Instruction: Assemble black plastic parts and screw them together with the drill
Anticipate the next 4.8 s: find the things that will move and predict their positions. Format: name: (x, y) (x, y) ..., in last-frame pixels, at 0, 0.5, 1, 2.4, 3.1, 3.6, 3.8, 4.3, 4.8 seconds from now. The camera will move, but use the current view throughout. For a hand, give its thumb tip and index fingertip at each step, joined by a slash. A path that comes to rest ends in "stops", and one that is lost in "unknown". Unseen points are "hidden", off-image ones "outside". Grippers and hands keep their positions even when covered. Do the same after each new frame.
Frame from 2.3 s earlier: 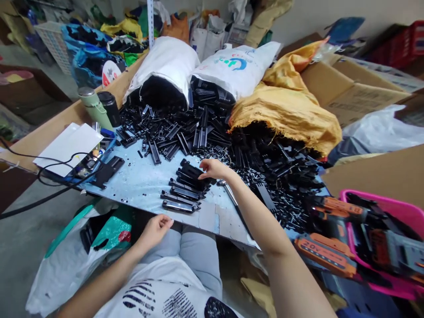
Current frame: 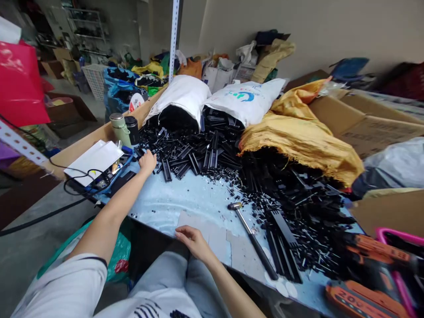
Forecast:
black plastic channel piece: (166, 170) (183, 188) (200, 216) (209, 228) (205, 232) (212, 237) (211, 239) (195, 226) (213, 236)
forked black plastic strip: hidden hidden hidden hidden hidden hidden (279, 172) (274, 233) (273, 249)
short black plastic arm: hidden hidden hidden (199, 223) (192, 238) hidden hidden hidden (205, 224)
left hand: (157, 155)/(150, 154) (168, 162)/(164, 164) (165, 177)/(163, 169) (199, 228)/(203, 220) (194, 225)/(191, 211) (206, 230)/(211, 221) (203, 237)/(212, 235) (220, 226)/(217, 219) (212, 232)/(207, 238)
right hand: (177, 233)/(175, 232) (181, 183)/(189, 176) (199, 206)/(197, 200) (206, 234)/(204, 213) (229, 209)/(228, 201) (266, 171)/(274, 171) (275, 171)/(268, 174) (233, 224)/(223, 218) (220, 250)/(219, 243)

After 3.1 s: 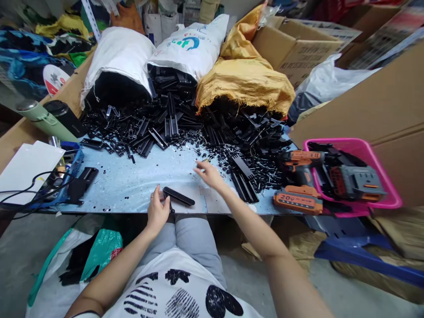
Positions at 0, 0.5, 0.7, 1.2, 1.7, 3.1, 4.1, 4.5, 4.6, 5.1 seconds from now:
black plastic channel piece: (179, 196) (184, 198) (185, 200) (165, 196) (183, 197) (172, 196) (177, 192) stops
forked black plastic strip: hidden hidden (226, 117) (208, 175) (208, 191) (202, 197) (195, 196) (195, 196) (195, 196) (191, 200)
short black plastic arm: (168, 206) hidden hidden hidden (174, 190) (186, 196) (171, 201) stops
left hand: (167, 195)/(161, 184) (178, 194)/(181, 185) (179, 201)/(186, 196) (186, 186)/(185, 181) (181, 195)/(179, 201) (193, 206)/(190, 193) (157, 190)/(160, 187) (164, 192)/(167, 189) stops
right hand: (195, 169)/(194, 161) (221, 122)/(229, 120) (228, 119)/(224, 124) (196, 181)/(189, 179) (190, 206)/(190, 201) (200, 202)/(200, 196) (206, 156)/(205, 156) (193, 185)/(193, 182) (192, 187)/(193, 186) (191, 189)/(191, 188)

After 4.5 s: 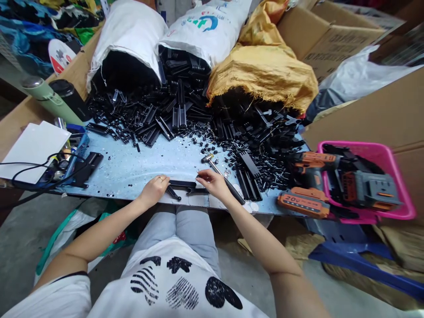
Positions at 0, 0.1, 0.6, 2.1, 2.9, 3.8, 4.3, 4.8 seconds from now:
black plastic channel piece: (182, 185) (181, 185) (180, 184) (204, 248) (170, 154) stops
black plastic channel piece: (249, 163) (249, 163) (249, 163) (249, 163) (222, 160) (186, 187) (188, 178) (190, 188)
forked black plastic strip: (199, 191) (199, 191) (198, 193) (233, 258) hidden hidden hidden hidden
left hand: (168, 183)/(171, 181) (168, 182)/(171, 179) (168, 184)/(171, 180) (177, 239)/(200, 234) (141, 138)/(137, 135) (174, 181)/(177, 176) (180, 178)/(183, 168) (181, 190)/(190, 181)
right hand: (197, 179)/(198, 176) (196, 181)/(197, 179) (195, 183)/(195, 181) (174, 223)/(171, 203) (220, 165)/(223, 157) (184, 175)/(179, 168) (186, 183)/(187, 167) (232, 139)/(236, 135)

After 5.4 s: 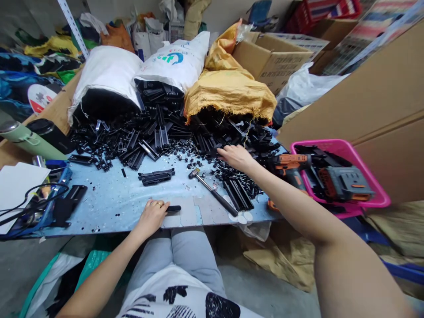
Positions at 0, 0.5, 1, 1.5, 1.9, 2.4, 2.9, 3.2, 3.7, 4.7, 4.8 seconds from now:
black plastic channel piece: (170, 209) (162, 209) (160, 212) (169, 206) (169, 206) (170, 206) (168, 206) (172, 204) (181, 272) (136, 180) (136, 180)
forked black plastic strip: (216, 153) (183, 219) (183, 215) (187, 212) (193, 210) (193, 210) (184, 211) (189, 210) (207, 277) hidden hidden
short black plastic arm: hidden hidden (174, 211) (161, 217) (161, 217) (161, 218) (161, 217) hidden hidden hidden hidden
left hand: (166, 211)/(171, 203) (178, 215)/(179, 205) (180, 219)/(176, 208) (177, 157)/(183, 151) (172, 166)/(173, 163) (154, 204)/(157, 200) (152, 208)/(158, 202) (177, 214)/(173, 203) (160, 278)/(188, 248) (172, 208)/(174, 199) (174, 218)/(176, 211)
right hand: (221, 157)/(221, 153) (189, 221)/(192, 216) (187, 217)/(190, 213) (192, 208)/(192, 203) (203, 165)/(199, 162) (188, 199)/(188, 198) (185, 205)/(181, 205) (190, 215)/(198, 206) (190, 236)/(173, 219) outside unknown

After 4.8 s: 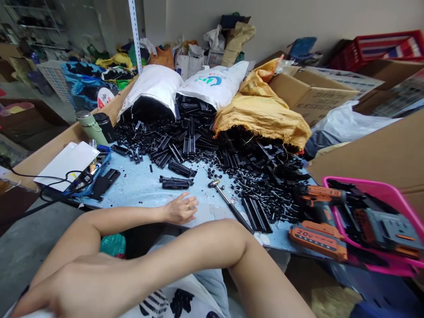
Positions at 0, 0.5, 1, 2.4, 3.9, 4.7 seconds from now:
black plastic channel piece: hidden hidden hidden (203, 150) (202, 203) (208, 210)
left hand: (193, 217)/(195, 212) (199, 228)/(199, 230) (184, 178)/(182, 177) (142, 156)/(140, 158) (193, 208)/(196, 198) (196, 203)/(199, 195)

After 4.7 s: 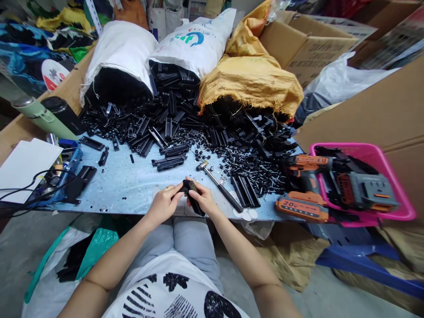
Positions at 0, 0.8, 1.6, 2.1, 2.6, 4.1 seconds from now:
black plastic channel piece: (194, 198) (180, 193) (169, 196) (167, 196) (165, 197) (172, 197)
forked black plastic strip: hidden hidden hidden (221, 135) (187, 208) (201, 207)
short black plastic arm: (183, 189) (172, 187) hidden hidden hidden (164, 207)
left hand: (181, 193)/(184, 183) (169, 192)/(170, 180) (174, 201)/(178, 191) (174, 199)/(178, 192) (182, 205)/(182, 195) (181, 138)/(182, 137)
right hand: (188, 192)/(184, 178) (178, 192)/(176, 178) (227, 146)/(227, 142) (223, 146)/(217, 142) (192, 211)/(194, 207) (212, 171)/(210, 169)

